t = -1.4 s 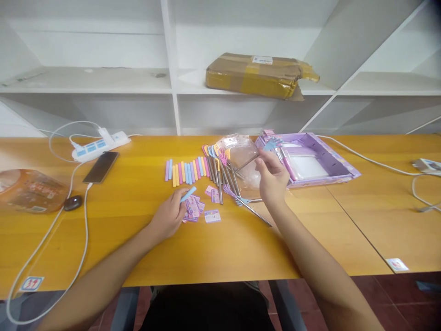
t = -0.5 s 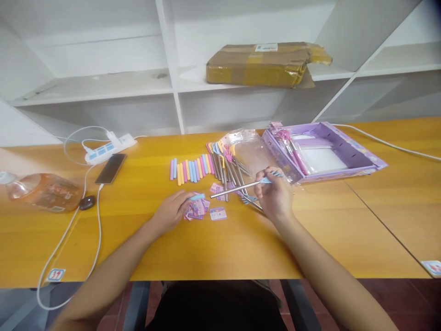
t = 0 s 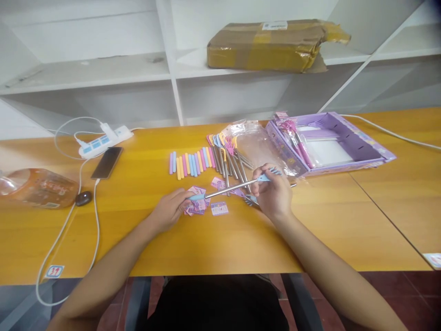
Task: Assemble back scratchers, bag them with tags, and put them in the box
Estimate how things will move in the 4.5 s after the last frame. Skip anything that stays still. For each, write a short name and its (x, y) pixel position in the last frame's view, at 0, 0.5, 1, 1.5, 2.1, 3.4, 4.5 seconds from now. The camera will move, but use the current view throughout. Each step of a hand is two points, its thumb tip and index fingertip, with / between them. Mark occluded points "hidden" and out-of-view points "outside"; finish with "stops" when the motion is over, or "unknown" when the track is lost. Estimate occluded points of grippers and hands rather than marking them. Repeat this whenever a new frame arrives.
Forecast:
light blue handle grip: (196, 198) (193, 194) (186, 196) (184, 199) (189, 205) (199, 215) (157, 233)
telescopic metal rod with blue claw: (241, 185) (239, 183) (231, 185) (225, 188) (220, 198) (230, 216) (225, 233)
left hand: (189, 201)/(195, 199) (189, 199)/(194, 194) (188, 198)/(190, 194) (190, 200)/(189, 197) (195, 206)/(192, 205) (201, 222)/(206, 219) (183, 225)/(178, 246)
right hand: (264, 170)/(265, 171) (263, 170)/(265, 169) (249, 173)/(250, 173) (239, 178)/(238, 179) (226, 192)/(229, 197) (236, 211)/(248, 229) (261, 226)/(262, 244)

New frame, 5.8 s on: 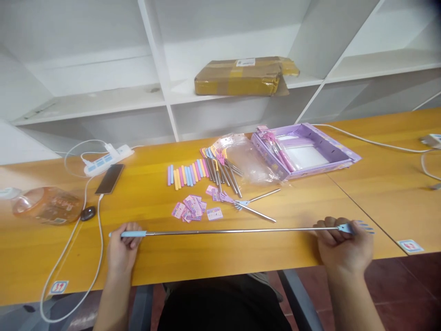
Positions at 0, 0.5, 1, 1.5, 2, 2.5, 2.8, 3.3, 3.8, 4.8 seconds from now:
light blue handle grip: (130, 234) (127, 242) (178, 243) (196, 249) (189, 250) (166, 250) (138, 245) (121, 245) (128, 241) (155, 246)
telescopic metal rod with blue claw: (248, 231) (244, 233) (239, 239) (231, 244) (227, 245) (228, 239) (234, 234) (252, 236) (262, 242) (233, 238)
left hand: (130, 220)/(122, 242) (130, 229)/(121, 251) (183, 232)/(174, 254) (201, 233)/(195, 256) (206, 237)/(198, 259) (184, 238)/(173, 257) (154, 233)/(142, 254) (134, 231)/(124, 252) (131, 227)/(124, 249) (162, 235)/(152, 255)
right hand: (344, 220)/(349, 238) (333, 215)/(340, 235) (274, 226)/(268, 244) (239, 232)/(238, 252) (233, 236)/(238, 255) (255, 225)/(265, 243) (297, 220)/(306, 237) (341, 219)/(359, 237) (361, 227)/(367, 245) (282, 220)/(283, 240)

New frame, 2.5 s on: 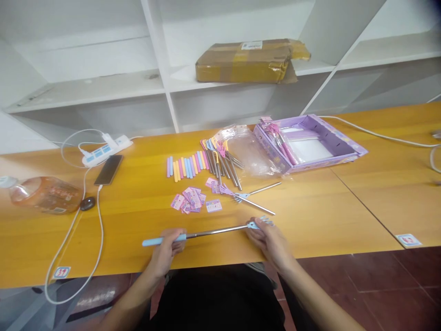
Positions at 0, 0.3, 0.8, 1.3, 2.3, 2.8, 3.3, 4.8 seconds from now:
light blue handle grip: (164, 240) (136, 234) (120, 234) (126, 231) (154, 236) (191, 242) (192, 246) hidden
telescopic metal rod with blue claw: (226, 230) (232, 225) (250, 227) (260, 233) (231, 229) (227, 240) (228, 240) hidden
left hand: (182, 228)/(172, 247) (153, 224)/(141, 243) (133, 221)/(123, 241) (129, 218)/(123, 239) (160, 225)/(150, 244) (194, 231)/(188, 251) (195, 233)/(188, 253) (96, 219)/(106, 239)
right hand: (253, 217)/(262, 234) (297, 212)/(305, 229) (341, 212)/(358, 230) (361, 220)/(365, 238) (281, 212)/(281, 231) (231, 229)/(235, 251) (233, 229)/(233, 248) unknown

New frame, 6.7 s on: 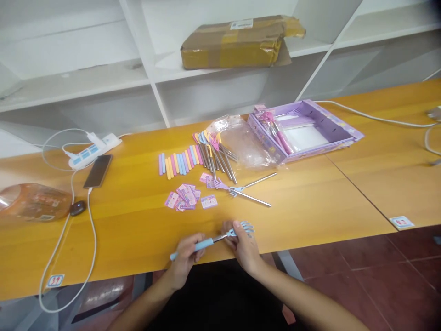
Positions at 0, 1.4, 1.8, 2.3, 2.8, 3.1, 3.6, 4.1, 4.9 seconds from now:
light blue handle grip: (193, 248) (171, 182) (182, 196) (179, 199) (197, 200) (234, 174) (219, 192) (222, 193) (218, 195)
telescopic metal rod with blue claw: (229, 234) (175, 160) (188, 170) (187, 171) (217, 169) (253, 144) (196, 189) (195, 190) (191, 193)
clear plastic bag: hidden (241, 150) (216, 173) (197, 192) (201, 227) (193, 223) (145, 184) (153, 187) (160, 193)
left hand: (192, 243)/(195, 260) (172, 186)/(175, 184) (188, 205)/(194, 205) (192, 206)/(191, 209) (202, 232)/(199, 234) (185, 215)/(184, 220) (156, 186)/(157, 186) (156, 183)/(158, 183) (176, 193)/(172, 190)
right hand: (234, 219)/(236, 238) (246, 151)/(245, 152) (227, 170)/(220, 156) (202, 199)/(192, 202) (202, 188)/(200, 193) (243, 152)/(237, 163) (207, 191)/(206, 199) (205, 193)/(205, 194) (203, 196)/(203, 193)

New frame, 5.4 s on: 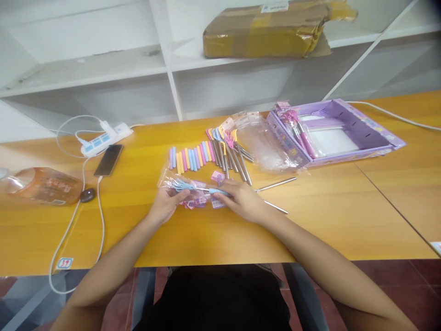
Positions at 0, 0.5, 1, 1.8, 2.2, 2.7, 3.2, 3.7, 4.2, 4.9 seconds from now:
light blue handle grip: (224, 193) (204, 184) (197, 199) (184, 191) (181, 187) (193, 196) (197, 202) (198, 203) (194, 199) (199, 204)
telescopic metal rod with blue claw: (191, 188) (170, 175) (165, 182) (154, 173) (158, 168) (170, 172) (174, 174) (174, 175) (166, 175) (172, 174)
clear plastic bag: (172, 184) (163, 175) (160, 179) (163, 179) (167, 175) (176, 179) (180, 183) (179, 184) (174, 183) (180, 184)
left hand: (190, 190)/(188, 186) (173, 176)/(172, 178) (194, 195)/(197, 196) (196, 197)/(197, 196) (192, 193)/(192, 191) (204, 205)/(206, 204) (209, 219)/(207, 215) (210, 218)/(208, 216) (206, 212)/(205, 213) (207, 219)/(209, 214)
right hand: (215, 194)/(218, 199) (220, 190)/(220, 196) (210, 213)/(213, 204) (212, 213)/(207, 198) (213, 210)/(207, 210) (214, 213)/(208, 212) (210, 210)/(205, 205) (209, 207)/(207, 199) (210, 205)/(216, 210) (208, 209)/(220, 216)

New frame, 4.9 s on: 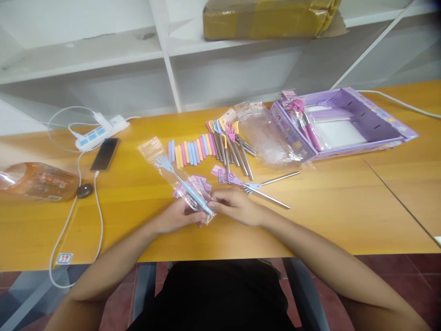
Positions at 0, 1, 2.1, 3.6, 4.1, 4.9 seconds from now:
light blue handle grip: (198, 200) (200, 201) (209, 242) (204, 270) stops
telescopic metal rod with blue claw: (170, 168) (176, 169) (208, 199) (204, 228) stops
clear plastic bag: (178, 179) (182, 179) (211, 224) (207, 246) stops
pink and purple paper tag: hidden hidden hidden (220, 202) (214, 204) (217, 185)
left hand: (207, 216)/(209, 209) (207, 211)/(202, 220) (207, 232)/(209, 236) (199, 195)/(199, 187) (194, 189)/(195, 186) (201, 203)/(200, 189)
right hand: (208, 205)/(220, 211) (208, 205)/(220, 215) (210, 207)/(212, 209) (218, 204)/(222, 200) (216, 206)/(220, 208) (217, 189)/(216, 183)

